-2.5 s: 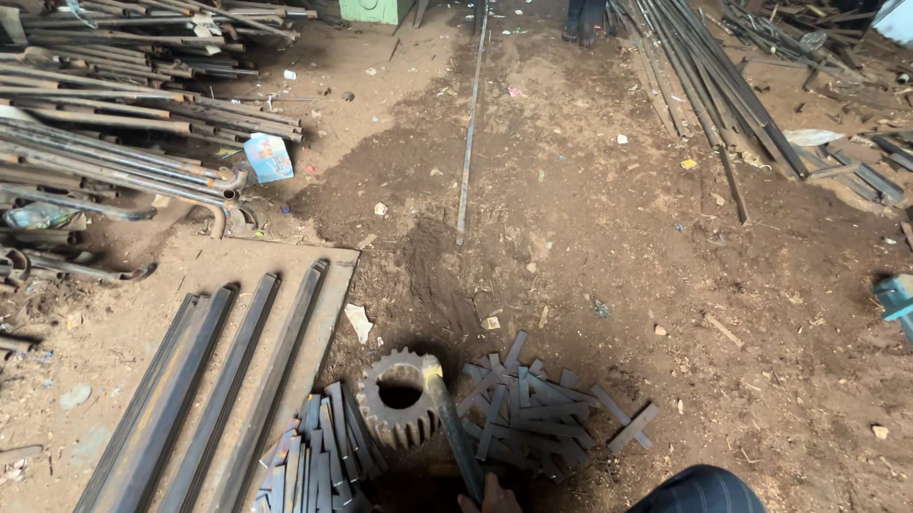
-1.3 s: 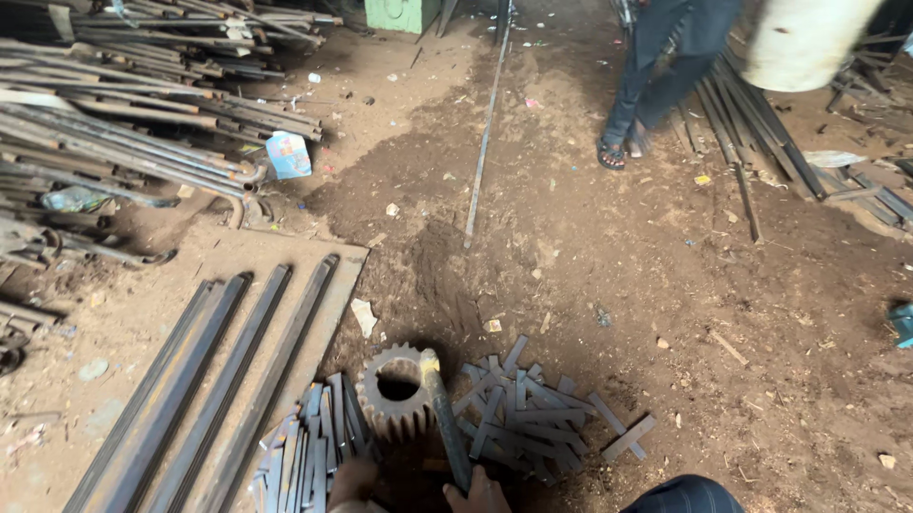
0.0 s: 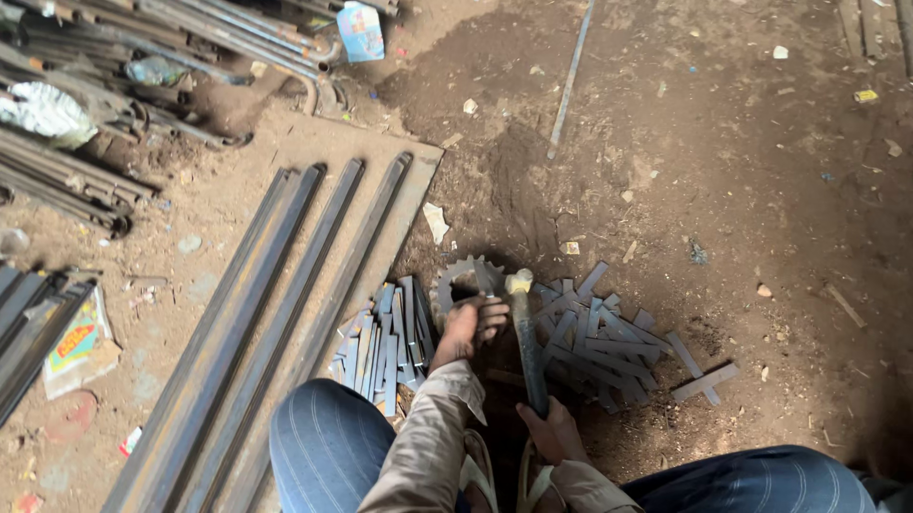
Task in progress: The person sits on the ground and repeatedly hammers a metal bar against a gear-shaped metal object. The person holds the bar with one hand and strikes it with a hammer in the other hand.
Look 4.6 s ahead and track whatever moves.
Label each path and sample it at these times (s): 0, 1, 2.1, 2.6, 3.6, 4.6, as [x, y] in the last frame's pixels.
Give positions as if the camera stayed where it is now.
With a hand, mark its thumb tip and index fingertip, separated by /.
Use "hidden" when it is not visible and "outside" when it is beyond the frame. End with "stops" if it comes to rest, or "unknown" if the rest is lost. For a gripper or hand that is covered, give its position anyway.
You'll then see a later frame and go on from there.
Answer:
ball-peen hammer: [526, 339] [528, 346] [522, 345] [550, 340] [523, 327] [528, 346]
left hand: [482, 294]/[499, 301] [475, 325]/[459, 340] [471, 312]/[471, 327] [484, 333]/[482, 340] [473, 332]/[471, 346] [471, 306]/[479, 298]
right hand: [521, 402]/[534, 417] [523, 410]/[537, 421] [520, 410]/[538, 428] [526, 406]/[539, 403] [529, 383]/[546, 393] [532, 406]/[549, 422]

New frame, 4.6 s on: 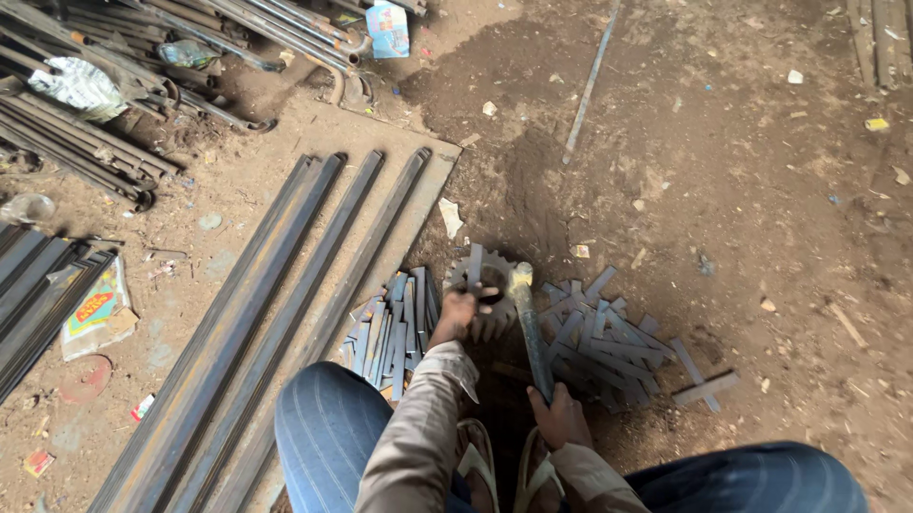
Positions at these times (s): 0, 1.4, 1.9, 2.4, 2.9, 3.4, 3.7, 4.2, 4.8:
ball-peen hammer: [531, 331] [549, 319] [552, 308] [526, 320] [534, 331] [537, 338] stops
short flat metal strip: [474, 274] [490, 280] [486, 276] [494, 275] [490, 280] [491, 278] [496, 284] [489, 290] [632, 308]
left hand: [476, 289]/[485, 281] [489, 316]/[483, 326] [482, 318]/[479, 296] [488, 335]/[486, 309] [495, 316]/[490, 315] [481, 306]/[476, 302] [488, 288]/[484, 298] [496, 276]/[503, 286] [529, 302]/[534, 304]
right hand: [532, 388]/[548, 405] [528, 390]/[538, 387] [543, 382]/[550, 394] [531, 392]/[541, 390] [537, 395]/[556, 407] [540, 407]/[552, 403] [537, 395]/[552, 411] stops

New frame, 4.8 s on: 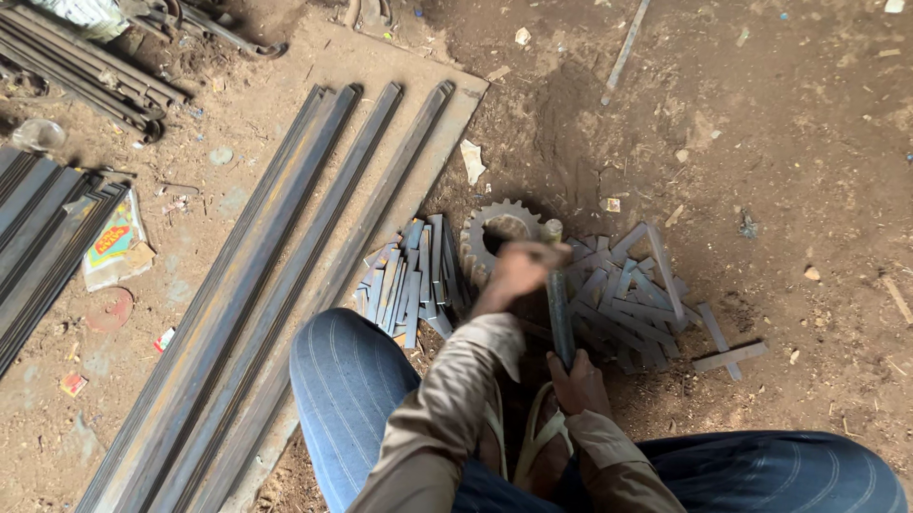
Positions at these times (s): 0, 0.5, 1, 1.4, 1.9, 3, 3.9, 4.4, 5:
ball-peen hammer: [558, 296] [554, 290] [546, 283] [548, 286] [544, 286] [710, 331] [553, 291] [553, 283] [553, 282]
short flat metal strip: [663, 271] [663, 306] hidden hidden hidden hidden hidden hidden hidden
short flat metal strip: hidden hidden hidden [489, 281] [490, 235] [509, 240] [518, 199] [531, 225] [498, 236]
left hand: [553, 258]/[558, 261] [464, 328]/[451, 339] [461, 337]/[450, 345] [462, 285]/[448, 288] [482, 237]/[496, 257] [504, 277]/[499, 286] [515, 236]/[516, 236] [527, 245]/[540, 244] [497, 230]/[514, 238]
right hand: [550, 354]/[566, 368] [556, 363]/[563, 354] [543, 350]/[555, 367] [541, 347]/[556, 366] [537, 349]/[552, 362] [571, 348]/[580, 332] [546, 357]/[565, 359] [539, 347]/[557, 349] [543, 354]/[558, 360]

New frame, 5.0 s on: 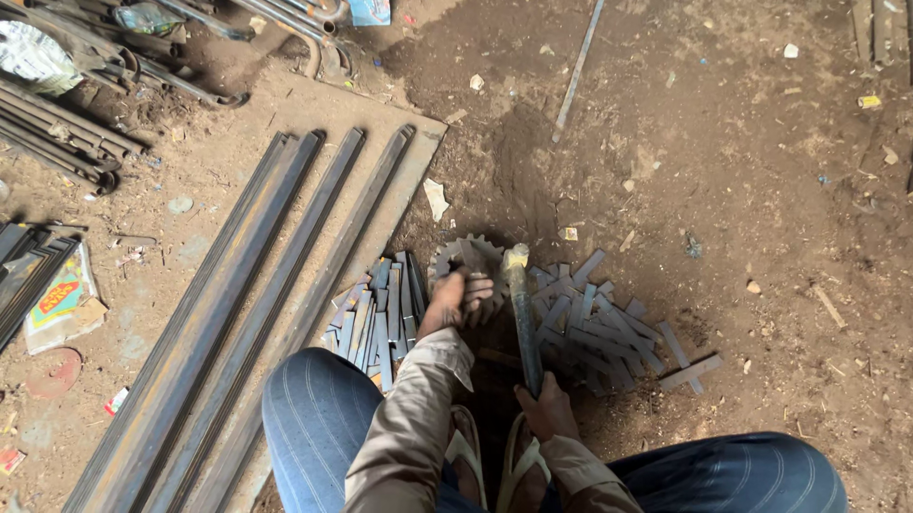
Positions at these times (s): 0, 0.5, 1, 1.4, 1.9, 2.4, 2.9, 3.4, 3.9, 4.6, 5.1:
ball-peen hammer: [522, 316] [530, 327] [536, 305] [526, 300] [515, 314] [526, 322] [523, 319] [525, 313] [522, 318] [511, 335] [528, 318]
short flat metal strip: [468, 275] [472, 277] [474, 273] [477, 274] [482, 279] [478, 272] [481, 269] [481, 264] [469, 264] [506, 240] [558, 303]
left hand: [466, 269]/[483, 276] [476, 295]/[465, 303] [481, 310]/[466, 321] [467, 308]/[462, 291] [479, 325]/[470, 300] [479, 309]/[459, 298] [472, 288]/[463, 286] [479, 297]/[477, 291] [479, 261]/[487, 270] [509, 277]/[507, 274] [416, 348]/[400, 359]
right hand: [517, 387]/[532, 392] [525, 389]/[539, 403] [513, 374]/[528, 370] [522, 378]/[533, 370] [519, 379]/[532, 379] [530, 382]/[549, 385] [528, 385]/[548, 389] [526, 382]/[549, 379] [521, 387]/[544, 381] [501, 386]/[522, 386] [539, 390]/[556, 354]

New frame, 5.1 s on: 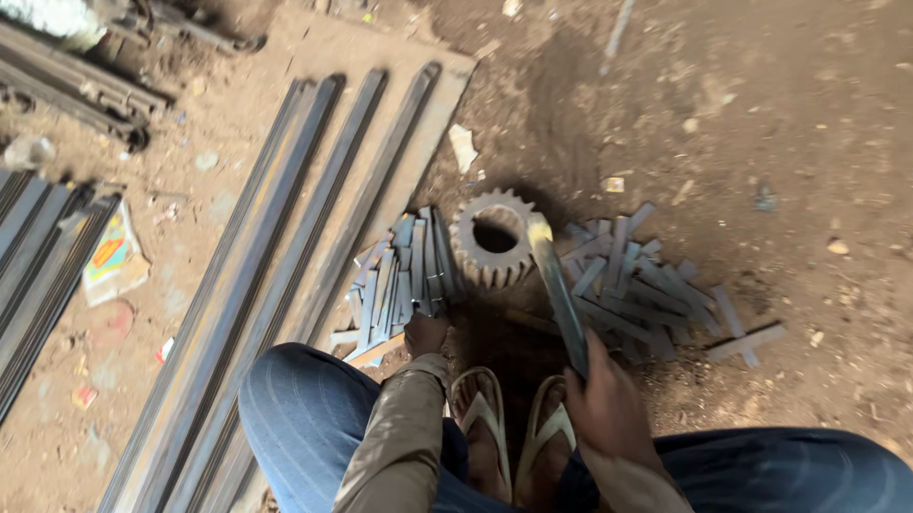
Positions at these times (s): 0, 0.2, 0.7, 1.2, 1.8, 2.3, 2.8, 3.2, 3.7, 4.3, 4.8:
ball-peen hammer: [558, 289] [545, 335] [513, 353] [500, 358] [559, 365] [551, 328] [531, 245] [546, 288] [540, 287] [567, 271] [546, 286]
short flat metal strip: hidden hidden hidden [461, 287] [466, 239] [482, 228] [494, 232] [487, 242] [483, 229] [494, 240] [488, 236]
left hand: [442, 307]/[427, 318] [432, 320]/[421, 329] [447, 328]/[439, 337] [443, 315]/[437, 321] [472, 229]/[490, 255] [482, 265]/[476, 273] [489, 286]/[490, 291] [487, 262]/[494, 280] [485, 240]/[489, 256] [491, 287]/[489, 291] [485, 258]/[491, 277]
right hand: [568, 372]/[590, 332] [556, 396]/[568, 360] [514, 387]/[540, 361] [491, 392]/[519, 358] [573, 417]/[578, 419] [539, 410]/[560, 384] [516, 329]/[535, 329] [541, 361]/[566, 360] [537, 359]/[557, 367] [525, 350]/[552, 335] [542, 358]/[561, 342]

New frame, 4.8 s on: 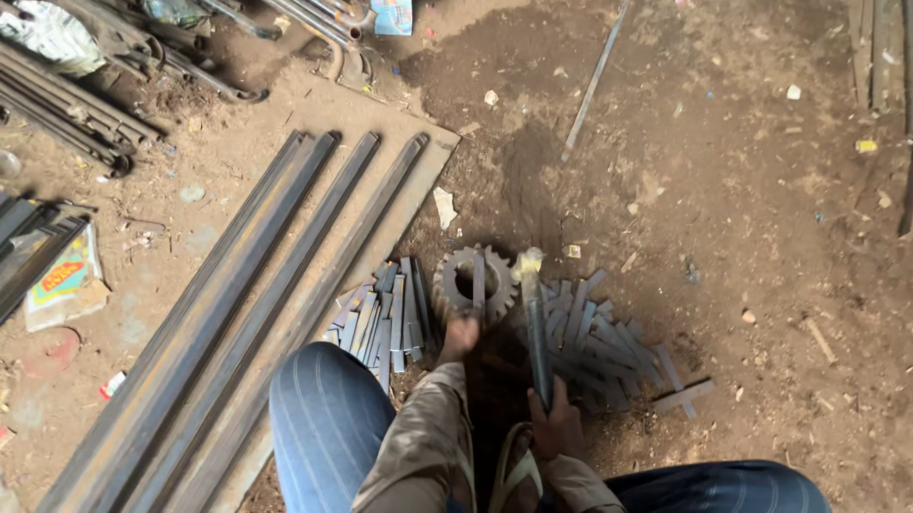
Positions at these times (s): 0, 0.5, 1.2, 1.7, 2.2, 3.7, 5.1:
ball-peen hammer: [535, 325] [534, 330] [527, 323] [526, 328] [527, 328] [506, 322] [530, 327]
short flat metal strip: [479, 282] [483, 275] [474, 262] [472, 286] [475, 275] [465, 255] [478, 277]
left hand: [476, 301]/[479, 319] [480, 267]/[489, 286] [463, 268]/[486, 277] [471, 279]/[481, 291] [474, 285]/[480, 304] [448, 283]/[422, 282] [471, 313]/[467, 327]
right hand: [532, 387]/[545, 376] [527, 393]/[536, 392] [516, 387]/[528, 394] [517, 395]/[532, 396] [517, 393]/[533, 395] [497, 389]/[517, 383] [520, 389]/[526, 401]

